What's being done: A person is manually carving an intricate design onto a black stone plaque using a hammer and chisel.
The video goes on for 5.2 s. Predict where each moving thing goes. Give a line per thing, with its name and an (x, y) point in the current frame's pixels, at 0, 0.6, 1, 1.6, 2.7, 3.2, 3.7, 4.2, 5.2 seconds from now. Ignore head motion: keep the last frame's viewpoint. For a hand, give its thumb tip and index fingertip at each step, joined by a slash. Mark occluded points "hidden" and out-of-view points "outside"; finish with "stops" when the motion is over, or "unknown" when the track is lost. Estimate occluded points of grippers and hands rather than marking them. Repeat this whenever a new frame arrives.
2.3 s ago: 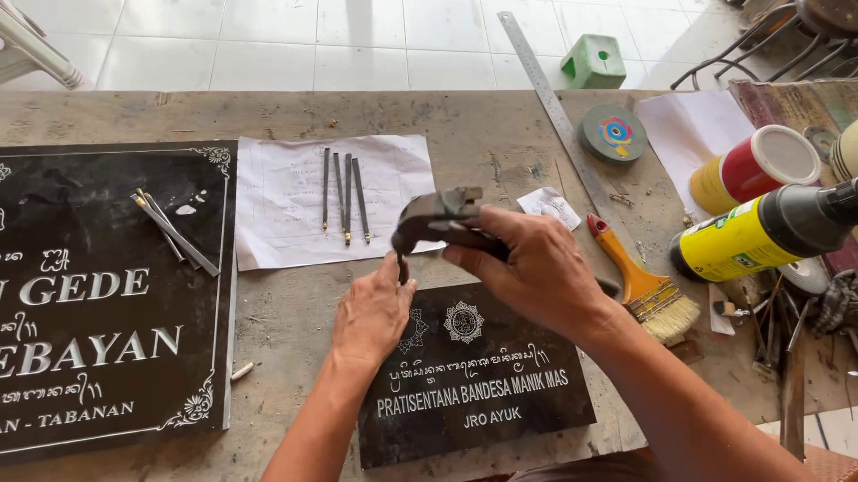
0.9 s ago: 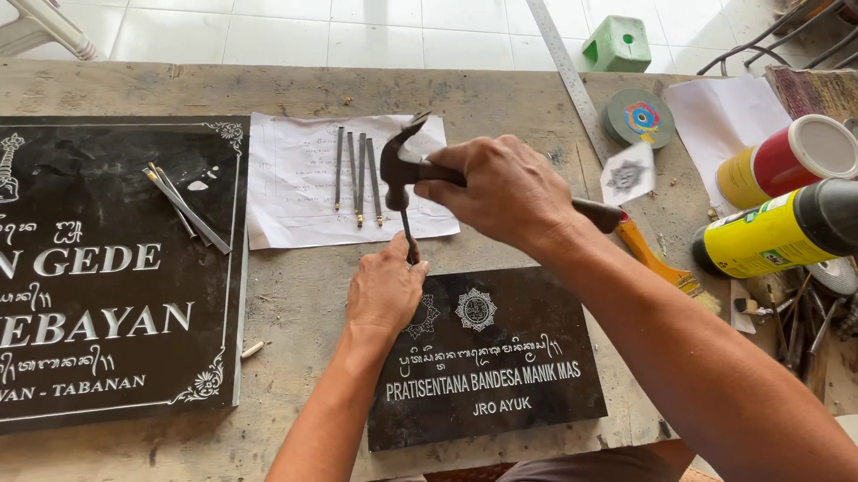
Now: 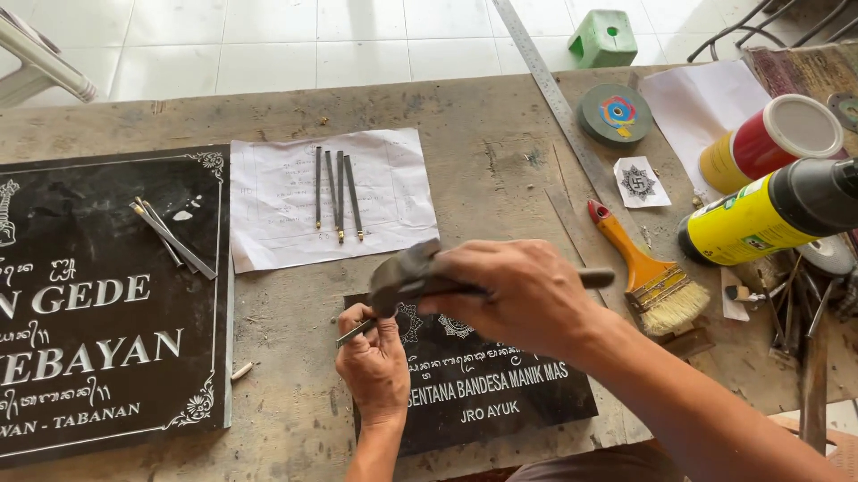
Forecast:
claw hammer with dark handle: (436, 283) (346, 335) (342, 346) (325, 285) (515, 283) (518, 276) (557, 267) (459, 271) (327, 262)
thin steel chisel: (357, 331) hidden hidden hidden (396, 256) (404, 256) (449, 259) (372, 292) (369, 286)
left hand: (387, 309)/(374, 313) (386, 331)/(383, 346) (392, 335)/(381, 339) (364, 309)/(357, 315) (409, 281)/(403, 272) (415, 282)/(407, 268) (428, 287)/(429, 276) (396, 293)/(384, 294) (392, 293)/(378, 273)
right hand: (426, 304)/(428, 277) (350, 361)/(346, 317) (354, 359)/(363, 325) (337, 291)/(345, 279) (499, 296)/(508, 307) (503, 292)/(503, 282) (538, 277)/(538, 263) (452, 291)/(452, 264) (320, 274)/(334, 249)

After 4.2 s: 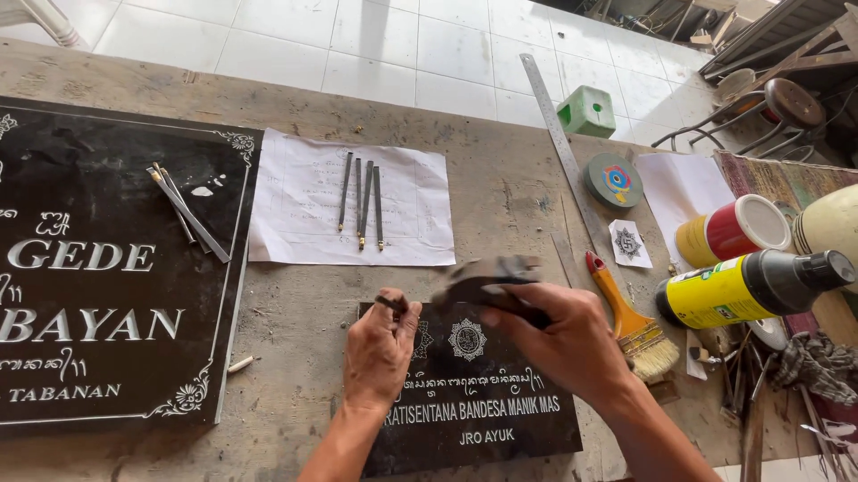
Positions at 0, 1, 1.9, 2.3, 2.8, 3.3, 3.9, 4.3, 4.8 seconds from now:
claw hammer with dark handle: (503, 297) (387, 267) (502, 231) (501, 257) (521, 244) (521, 241) (511, 230) (492, 208) (502, 225)
thin steel chisel: (393, 304) (391, 298) (397, 282) (401, 274) (426, 268) (426, 267) (437, 267) (428, 264) (440, 269)
left hand: (416, 309)/(405, 308) (412, 307)/(402, 286) (451, 380)/(457, 357) (416, 288)/(413, 291) (435, 287)/(426, 283) (433, 287)/(424, 284) (440, 291)/(430, 286) stops
right hand: (494, 314)/(496, 290) (383, 278)/(393, 255) (489, 244)/(490, 236) (500, 279)/(491, 253) (518, 257)/(514, 246) (513, 253)/(510, 240) (510, 238)/(507, 228) (490, 226)/(488, 221) (503, 235)/(502, 225)

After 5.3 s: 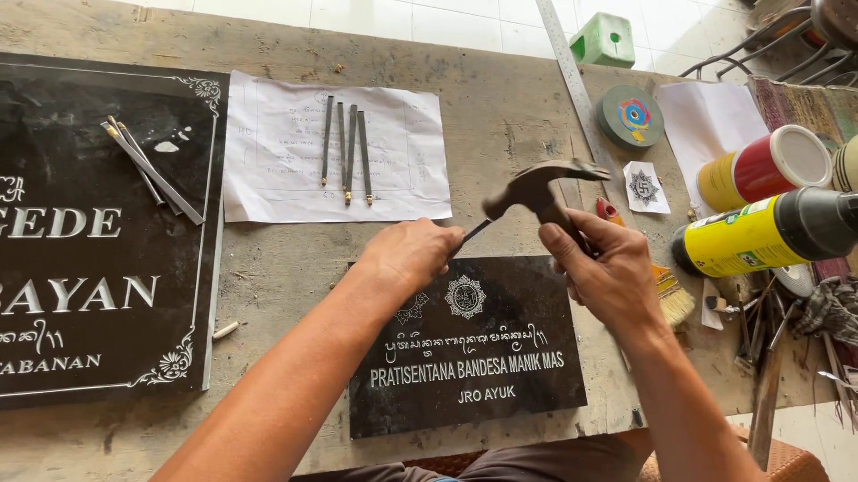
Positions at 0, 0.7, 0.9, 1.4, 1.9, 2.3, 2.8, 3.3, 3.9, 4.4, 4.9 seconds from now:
claw hammer with dark handle: (555, 217) (523, 276) (521, 277) (560, 242) (513, 196) (448, 171) (394, 207) (391, 244) (573, 288) (551, 289) (561, 232)
thin steel chisel: (466, 237) (337, 234) (389, 219) (451, 234) (437, 235) (408, 228) (385, 252) (339, 277) (343, 211) (435, 238) (445, 231)
left hand: (444, 268)/(443, 258) (375, 258)/(390, 261) (403, 247)/(399, 243) (440, 266)/(436, 247) (434, 264)/(432, 251) (421, 255)/(415, 253) (407, 265)/(399, 272) (378, 273)/(369, 271) (357, 232)/(373, 233) (427, 266)/(424, 254) (441, 262)/(434, 252)
right hand: (542, 228)/(543, 215) (510, 284)/(508, 288) (507, 284)/(504, 289) (545, 265)/(544, 244) (512, 205)/(516, 193) (446, 182)/(451, 167) (394, 221)/(394, 200) (397, 278)/(392, 242) (555, 294)/(549, 299) (539, 302)/(529, 289) (553, 239)/(547, 229)

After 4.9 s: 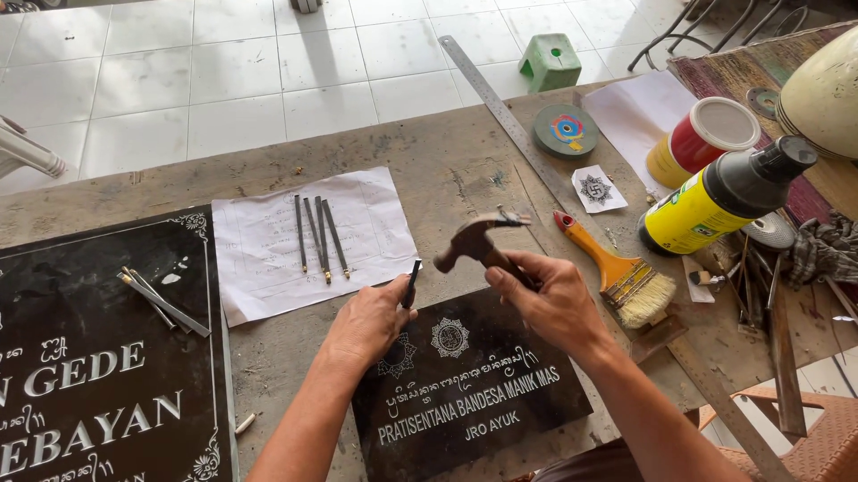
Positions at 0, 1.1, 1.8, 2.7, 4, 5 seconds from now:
claw hammer with dark handle: (499, 262) (465, 238) (526, 285) (434, 319) (346, 276) (437, 303)
thin steel chisel: (410, 285) (409, 283) (382, 276) (344, 342) (348, 311) (342, 349)
left hand: (414, 313)/(406, 307) (410, 314)/(403, 307) (385, 313)/(390, 296) (378, 333)/(365, 335) (370, 313)/(360, 311) (375, 332)/(359, 336)
right hand: (491, 272)/(489, 262) (459, 248)/(460, 238) (518, 301)/(514, 292) (429, 341)/(435, 322) (339, 295)/(347, 268) (433, 319)/(436, 305)

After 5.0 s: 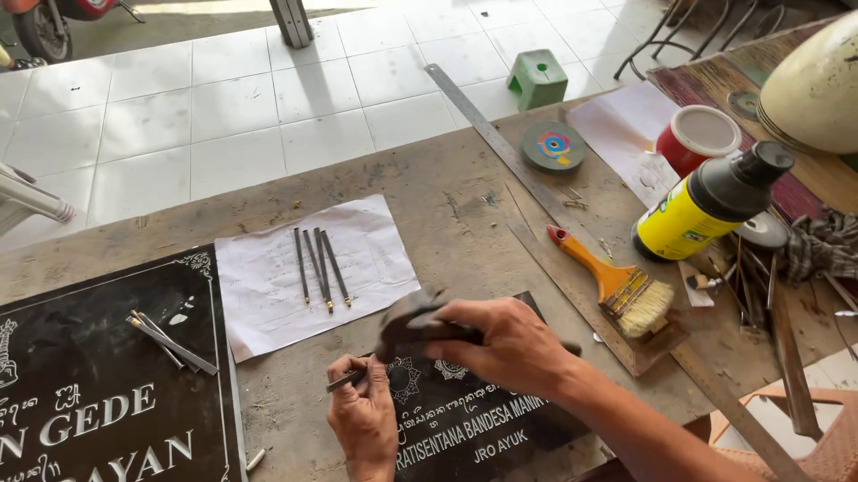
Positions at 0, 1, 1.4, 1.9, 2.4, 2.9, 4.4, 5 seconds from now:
claw hammer with dark handle: (436, 331) (529, 315) (528, 307) (491, 289) (438, 258) (407, 257) (321, 328) (375, 259)
thin steel chisel: (347, 380) (428, 319) (443, 316) (433, 316) (408, 311) (391, 311) (356, 351) (381, 310)
left hand: (379, 361)/(363, 366) (421, 348)/(418, 328) (424, 346)/(425, 332) (424, 352)/(428, 335) (412, 342)/(405, 336) (404, 338)/(394, 337) (384, 354)/(373, 350) (404, 337)/(395, 335)
right hand: (432, 347)/(435, 333) (514, 330)/(512, 326) (512, 318)/(512, 309) (472, 297)/(477, 292) (422, 275)/(436, 268) (394, 266)/(397, 256) (309, 346)/(319, 317) (362, 278)/(367, 266)

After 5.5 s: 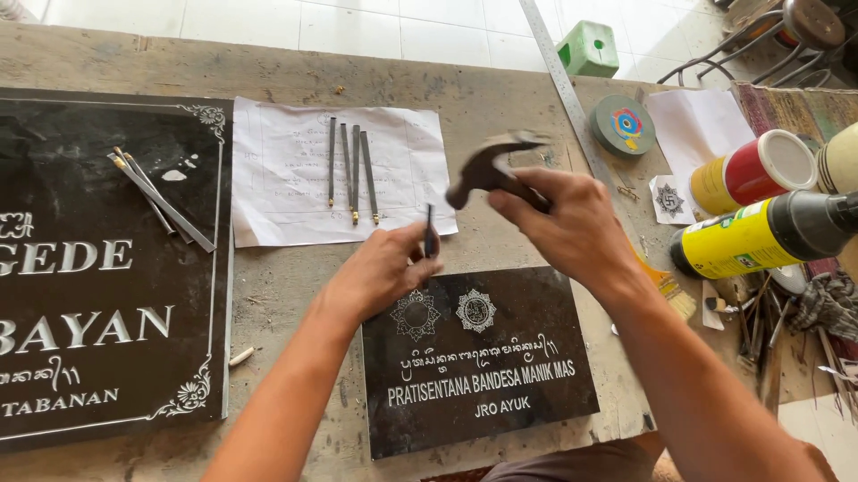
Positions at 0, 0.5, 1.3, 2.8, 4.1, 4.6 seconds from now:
claw hammer with dark handle: (515, 187) (543, 294) (622, 297) (433, 309) (387, 269) (367, 322)
thin steel chisel: (430, 233) (550, 377) hidden hidden (366, 314) hidden
left hand: (438, 269)/(437, 260) (523, 373)/(517, 355) (515, 301)/(495, 316) (391, 322)/(379, 299) (403, 299)/(386, 296) (399, 319)/(384, 318)
right hand: (492, 203)/(495, 192) (526, 300)/(518, 300) (601, 306)/(598, 298) (424, 333)/(428, 298) (379, 284)/(410, 257) (372, 335)/(393, 302)

